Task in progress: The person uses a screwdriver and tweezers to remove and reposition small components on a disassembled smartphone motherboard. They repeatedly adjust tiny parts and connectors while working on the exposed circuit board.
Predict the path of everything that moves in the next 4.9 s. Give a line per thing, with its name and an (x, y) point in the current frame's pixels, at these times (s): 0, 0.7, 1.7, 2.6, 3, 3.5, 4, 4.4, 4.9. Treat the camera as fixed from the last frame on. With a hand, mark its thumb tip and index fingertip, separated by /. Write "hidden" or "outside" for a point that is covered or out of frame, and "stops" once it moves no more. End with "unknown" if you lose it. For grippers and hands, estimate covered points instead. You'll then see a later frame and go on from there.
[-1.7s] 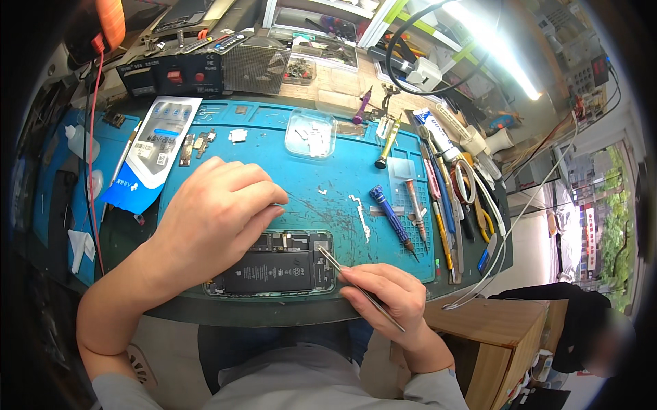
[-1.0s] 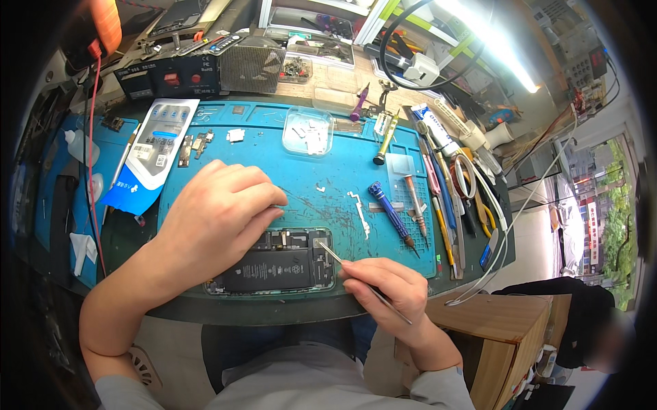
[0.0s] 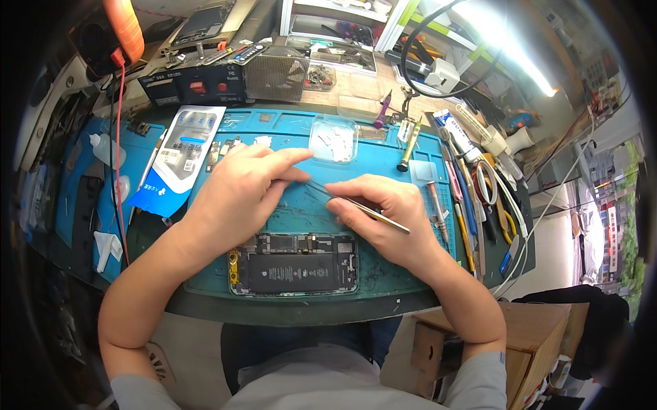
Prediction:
metal tweezers: (359, 207) (388, 279) (388, 245) (397, 271) (395, 279) (394, 278) (398, 260) (370, 202) (398, 280)
left hand: (283, 186)/(307, 155) (283, 182)/(308, 149) (283, 180)/(303, 140) (290, 188)/(312, 162) (287, 187)/(309, 157) (287, 187)/(308, 155) (287, 182)/(308, 150) (289, 186)/(311, 157) (291, 187)/(313, 160)
right hand: (334, 208)/(333, 191) (367, 282)/(366, 261) (362, 243)/(358, 222) (377, 271)/(374, 255) (374, 279)/(370, 263) (374, 278)/(369, 263) (375, 259)/(368, 243) (343, 204)/(341, 190) (380, 285)/(376, 266)

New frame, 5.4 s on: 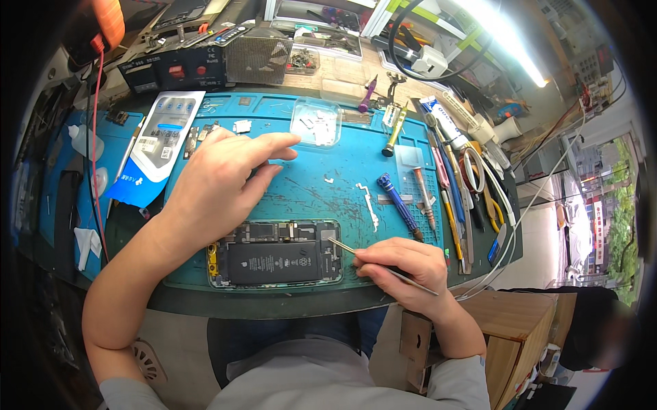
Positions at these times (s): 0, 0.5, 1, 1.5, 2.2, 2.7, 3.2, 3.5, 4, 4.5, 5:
metal tweezers: (384, 268) (358, 190) (378, 201) (382, 269) (387, 253) (373, 175) (437, 196) (435, 194) (432, 190) stops
silver screwdriver with orange cap: (425, 199) (425, 199) (425, 199) (425, 199) (425, 199) (425, 199) (425, 199) (425, 199) (425, 199) (425, 199) (460, 183)
left hand: (270, 171)/(295, 139) (269, 175)/(301, 146) (272, 188)/(315, 165) (267, 181)/(311, 160) (271, 165)/(299, 138) (272, 172)/(308, 139) (288, 231)/(317, 208) (291, 263)/(335, 228) (266, 210)/(296, 181) (249, 147)/(255, 127) (239, 156)/(252, 132)
right hand: (364, 268)/(357, 252) (331, 192)/(329, 178) (353, 197)/(349, 182) (362, 268)/(356, 252) (365, 247)/(356, 232) (347, 169)/(342, 160) (439, 200)/(432, 176) (398, 215)/(393, 190) (394, 189)/(398, 176) (447, 190)/(453, 191) (450, 183)/(459, 166)

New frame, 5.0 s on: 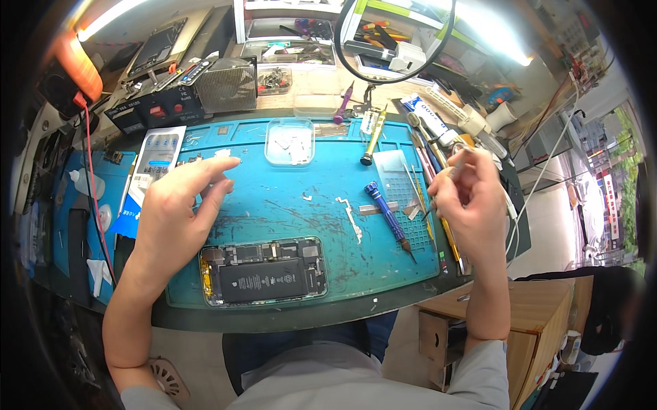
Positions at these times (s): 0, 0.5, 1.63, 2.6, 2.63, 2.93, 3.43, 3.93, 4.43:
silver screwdriver with orange cap: (445, 184) (335, 185) (339, 234) (337, 256) (339, 256) (352, 269) (367, 301) (366, 314) (372, 321)
tiny silver metal bracket: (307, 197) (307, 197) (286, 235) (303, 244) (306, 242) (325, 260) (322, 295) (327, 308) (328, 312)
left hand: (223, 184)/(232, 160) (224, 188)/(234, 165) (275, 235)/(285, 227) (289, 246)/(297, 247) (289, 247)/(297, 246) (279, 278)/(289, 254) (316, 310)/(310, 292) (317, 307)/(323, 307) (315, 315)/(324, 311)
right hand: (438, 184)/(445, 165) (331, 202)/(331, 191) (298, 237)/(292, 225) (320, 247)/(310, 240) (322, 247)/(312, 239) (342, 265)/(335, 253) (328, 297)/(325, 285) (331, 314)/(319, 302) (341, 317)/(334, 305)

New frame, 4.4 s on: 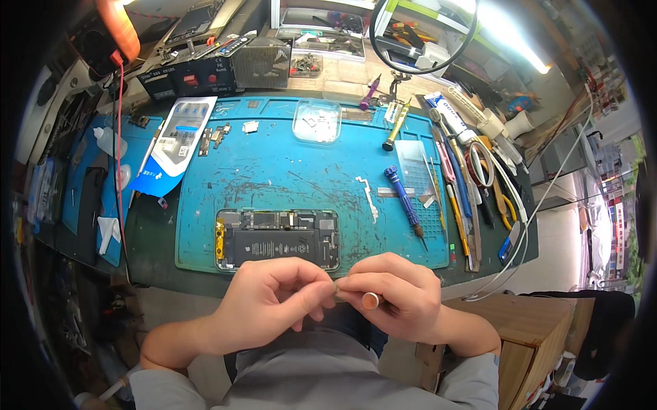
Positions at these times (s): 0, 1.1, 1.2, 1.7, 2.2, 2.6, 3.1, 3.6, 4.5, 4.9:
silver screwdriver with orange cap: (379, 300) (362, 250) (362, 249) (361, 251) (360, 254) (358, 276) (352, 281) (352, 281) (450, 229) (374, 123)
tiny silver metal bracket: (336, 288) (328, 244) (328, 244) (327, 245) (327, 244) (329, 245) (328, 246) (328, 246) hidden hidden
left hand: (323, 289)/(331, 288) (313, 285)/(313, 253) (314, 285)/(314, 252) (314, 285)/(313, 251) (311, 284)/(318, 251) (310, 284)/(316, 253) (312, 282)/(314, 254) (312, 283)/(314, 254) (303, 287)/(316, 260) (291, 339)/(324, 311)
right hand: (348, 295)/(344, 279) (337, 248)/(335, 238) (336, 248)/(337, 238) (338, 250)/(332, 238) (342, 252)/(339, 241) (356, 267)/(338, 244) (348, 275)/(337, 247) (348, 274)/(336, 245) (451, 214)/(437, 186) (363, 115)/(362, 96)

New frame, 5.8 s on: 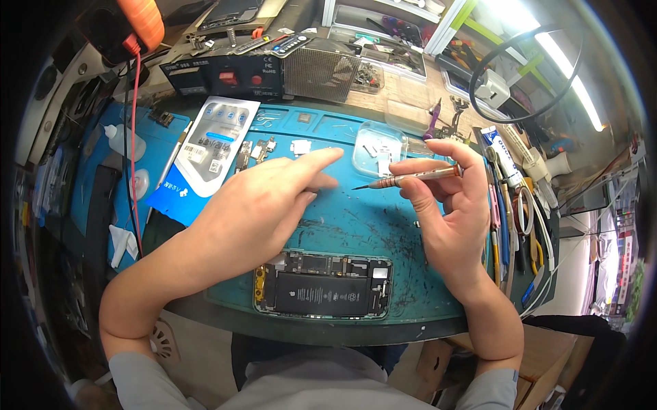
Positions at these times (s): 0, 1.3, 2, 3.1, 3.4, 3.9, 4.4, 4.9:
silver screwdriver with orange cap: (410, 178) (457, 240) (420, 284) hidden hidden hidden (399, 289) (427, 240)
left hand: (305, 198)/(340, 152) (347, 261)/(367, 207) (348, 298)/(369, 287) (345, 305)/(372, 289) (343, 305)/(369, 290) (346, 304)/(372, 292) (336, 309)/(363, 289) (315, 186)/(335, 143)
right hand: (404, 182)/(425, 142) (441, 249)/(487, 165) (400, 291)/(407, 251) (389, 305)/(388, 272) (385, 303)/(386, 260) (384, 299)/(387, 262) (393, 292)/(393, 260) (390, 294)/(386, 266)

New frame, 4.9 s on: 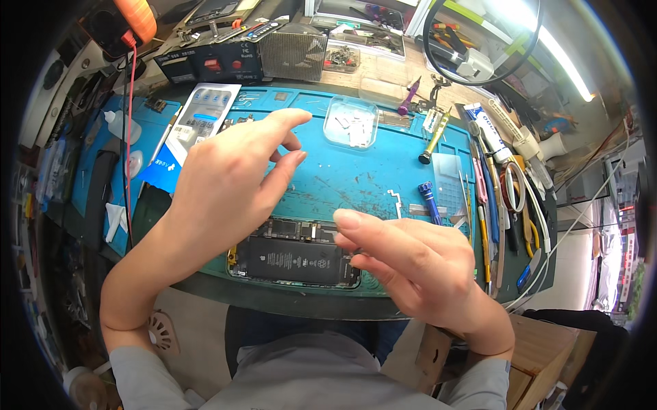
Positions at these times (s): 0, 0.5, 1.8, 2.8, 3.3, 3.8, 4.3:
silver screwdriver with orange cap: (391, 199) (414, 154) (398, 155) (376, 158) stops
left hand: (286, 155)/(303, 114) (283, 142)/(289, 129) (297, 185)/(312, 167) (292, 176)/(304, 165) (300, 181)/(306, 165) (302, 178)/(304, 166) (300, 178)/(300, 168)
right hand: (358, 260)/(341, 219) (426, 157)/(453, 102) (404, 155)/(422, 106) (379, 163)/(390, 122) (379, 169)/(389, 127) stops

